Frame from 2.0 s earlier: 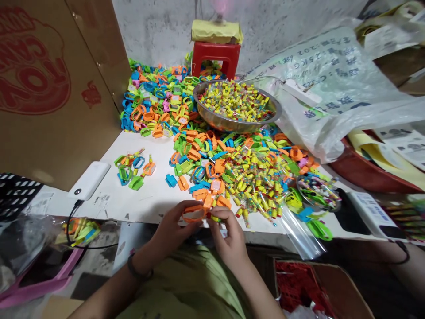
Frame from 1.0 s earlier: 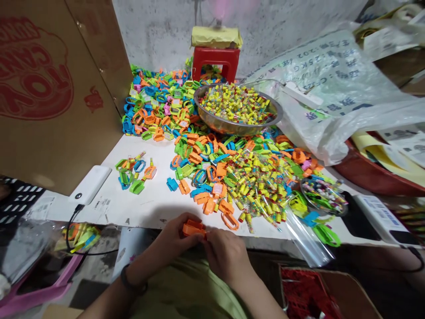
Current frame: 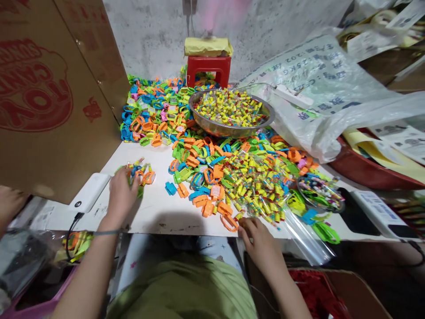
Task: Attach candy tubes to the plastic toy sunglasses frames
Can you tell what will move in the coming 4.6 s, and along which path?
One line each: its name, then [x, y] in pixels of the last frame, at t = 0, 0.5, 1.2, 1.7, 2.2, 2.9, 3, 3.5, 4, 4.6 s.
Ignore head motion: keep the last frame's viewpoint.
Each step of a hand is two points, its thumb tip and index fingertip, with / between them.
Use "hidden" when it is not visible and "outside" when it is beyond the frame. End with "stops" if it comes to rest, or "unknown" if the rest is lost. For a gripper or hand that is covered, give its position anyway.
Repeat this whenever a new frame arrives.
orange plastic toy frame: [167, 198] [155, 178] stops
yellow candy tube: [169, 195] [151, 169] [151, 169] [151, 169] [151, 169] [151, 169] [151, 169] [151, 169] hidden hidden
blue plastic toy frame: [171, 189] [169, 195] [190, 211] [194, 220] [193, 222] [193, 225] [193, 226] [158, 196] [143, 166] [143, 166]
yellow candy tube: hidden [242, 218] [215, 219] [218, 223] [215, 225] [210, 226] [203, 220] [175, 196] hidden hidden
orange plastic toy frame: [183, 191] [183, 191] [183, 191] [183, 191] [183, 191] [183, 191] [183, 191] [183, 191] [184, 191] [181, 199]
yellow candy tube: hidden hidden hidden hidden hidden hidden hidden hidden [237, 208] [227, 224]
left hand: [144, 178]/[140, 172] [174, 198]/[170, 198] [199, 226]/[188, 200] [201, 232]/[199, 208] [200, 233]/[199, 210] [200, 238]/[199, 215] [201, 237]/[199, 217] [166, 201]/[162, 190] [183, 188]/[183, 182] [187, 205]/[184, 192]
right hand: [241, 225]/[239, 224] [244, 222]/[244, 219] [208, 222]/[208, 221] [217, 224]/[216, 220] [215, 227]/[210, 227] [212, 232]/[208, 233] [210, 235]/[209, 234] [234, 219]/[232, 212] [239, 212]/[237, 208] [227, 224]/[227, 225]

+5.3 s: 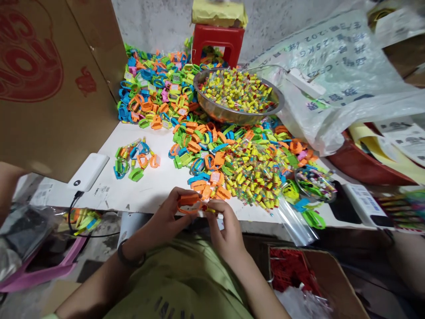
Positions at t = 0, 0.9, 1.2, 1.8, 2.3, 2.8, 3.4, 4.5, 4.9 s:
orange plastic toy frame: [189, 204] [195, 208] [195, 210] [168, 186] hidden hidden hidden hidden hidden
yellow candy tube: [211, 209] [215, 213] [202, 202] [182, 187] hidden hidden hidden hidden hidden
orange plastic toy frame: hidden hidden hidden hidden hidden [194, 186] [182, 204] [189, 212] [188, 222]
yellow candy tube: hidden hidden hidden hidden hidden [224, 218] [210, 211] [210, 213] hidden
left hand: [195, 213]/[194, 196] [199, 217]/[200, 199] [201, 219]/[198, 201] [173, 190]/[170, 173] [195, 186]/[196, 177] [190, 183]/[197, 182] [183, 195]/[192, 199] [199, 220]/[198, 204] [198, 226]/[195, 203]
right hand: [212, 211]/[208, 208] [215, 216]/[212, 211] [211, 217]/[209, 217] [224, 204]/[229, 193] [243, 198]/[244, 195] [223, 218]/[224, 218] [209, 214]/[206, 211] [208, 214]/[204, 211] [201, 228]/[203, 233]

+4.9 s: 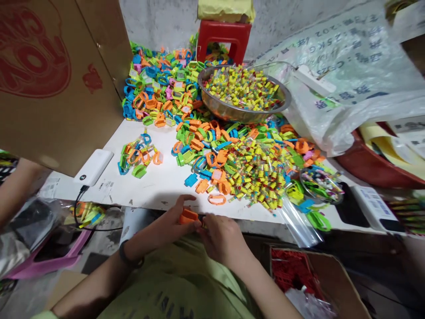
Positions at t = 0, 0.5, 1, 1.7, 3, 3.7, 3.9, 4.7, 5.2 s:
orange plastic toy frame: [189, 217] [145, 159] [151, 165] stops
blue plastic toy frame: [191, 180] [191, 180] [183, 179] [174, 179] [192, 203] [190, 214] [185, 207] [195, 197] [199, 197]
yellow candy tube: hidden hidden hidden [229, 199] [213, 204] [205, 213] [204, 215] [219, 204] [216, 207]
left hand: [199, 221]/[197, 200] [155, 161]/[148, 148] [210, 199]/[209, 179] [174, 177]/[174, 173] [198, 212]/[196, 187] [197, 217]/[197, 195] [192, 212]/[193, 190] [200, 204]/[199, 196] [202, 206]/[205, 209]
right hand: [203, 224]/[204, 229] [233, 202]/[231, 199] [224, 202]/[224, 205] [236, 201]/[232, 199] [211, 208]/[209, 205] [200, 221]/[200, 227] [204, 215]/[205, 211] [214, 203]/[210, 200] [213, 208]/[214, 210]

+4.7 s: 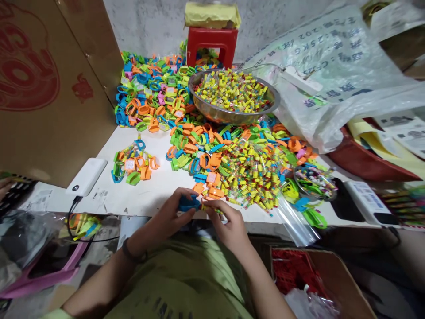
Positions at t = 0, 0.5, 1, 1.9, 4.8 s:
blue plastic toy frame: [189, 203] [193, 203] [169, 189] [125, 157] hidden
yellow candy tube: [214, 209] [211, 212] [180, 196] hidden hidden
large flattened cardboard box: [50, 83] [50, 83] [50, 83] [50, 83] outside
left hand: [194, 210]/[194, 202] [197, 212]/[200, 214] [172, 195]/[173, 200] [194, 167]/[198, 158] outside
right hand: [209, 208]/[205, 205] [208, 214]/[209, 216] [216, 213]/[218, 202] [243, 206]/[243, 204] unknown

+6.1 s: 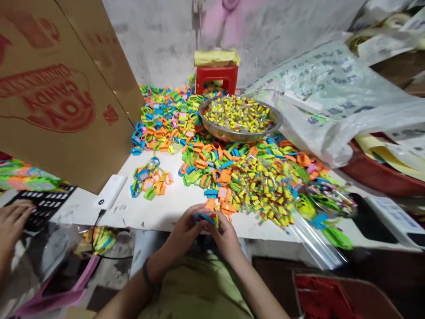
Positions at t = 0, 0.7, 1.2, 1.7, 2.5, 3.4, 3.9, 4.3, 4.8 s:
blue plastic toy frame: [205, 219] [198, 217] [197, 220] [198, 222] [161, 190] [158, 205] stops
yellow candy tube: [216, 220] [219, 221] [216, 222] [213, 226] [172, 187] hidden hidden hidden hidden
orange plastic toy frame: hidden [210, 205] [210, 205] [210, 205] [210, 205] [200, 208] [205, 215] [204, 215] [205, 222]
yellow candy tube: hidden hidden hidden hidden hidden hidden [226, 217] [225, 223] [238, 225]
left hand: [207, 224]/[207, 208] [202, 223]/[195, 216] [204, 227]/[202, 214] [204, 228]/[202, 219] [166, 194]/[163, 186] [204, 212]/[198, 203] [209, 219]/[199, 210] [211, 223]/[200, 212] [213, 229]/[210, 217]
right hand: [207, 219]/[205, 217] [221, 223]/[215, 220] [213, 224]/[213, 221] [211, 230]/[210, 227] [235, 214]/[236, 209] [236, 216]/[231, 210] [230, 218]/[227, 213] [223, 227]/[219, 221] [242, 227]/[238, 225]

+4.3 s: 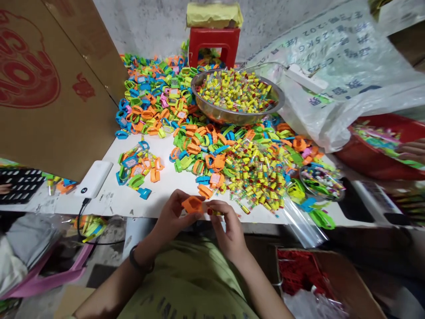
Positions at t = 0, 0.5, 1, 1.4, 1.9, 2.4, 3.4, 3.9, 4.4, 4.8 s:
orange plastic toy frame: [193, 205] [195, 210] [197, 213] [198, 213] [198, 214] [192, 218] [154, 181] [164, 195] stops
yellow candy tube: [215, 213] [229, 211] [218, 218] [218, 222] [212, 218] [191, 200] [161, 176] [162, 182] stops
orange plastic toy frame: [205, 191] [205, 191] [205, 191] [205, 191] [205, 191] [205, 191] [205, 191] [203, 194] [195, 203] [195, 213]
yellow candy tube: hidden hidden hidden hidden hidden hidden [230, 201] [219, 210] [209, 216] [214, 213]
left hand: [200, 212]/[190, 201] [203, 217]/[200, 204] [203, 221]/[203, 206] [202, 220]/[202, 205] [203, 219]/[202, 207] [200, 223]/[198, 217] [163, 183]/[159, 177] [206, 199]/[203, 195] [202, 210]/[196, 198] [206, 221]/[204, 202]
right hand: [214, 214]/[209, 209] [233, 212]/[228, 210] [215, 218]/[214, 213] [214, 221]/[216, 223] [211, 221]/[209, 218] [203, 225]/[204, 228] [229, 201]/[229, 200] [222, 211]/[213, 208] [211, 219]/[203, 214] [214, 216]/[213, 216]

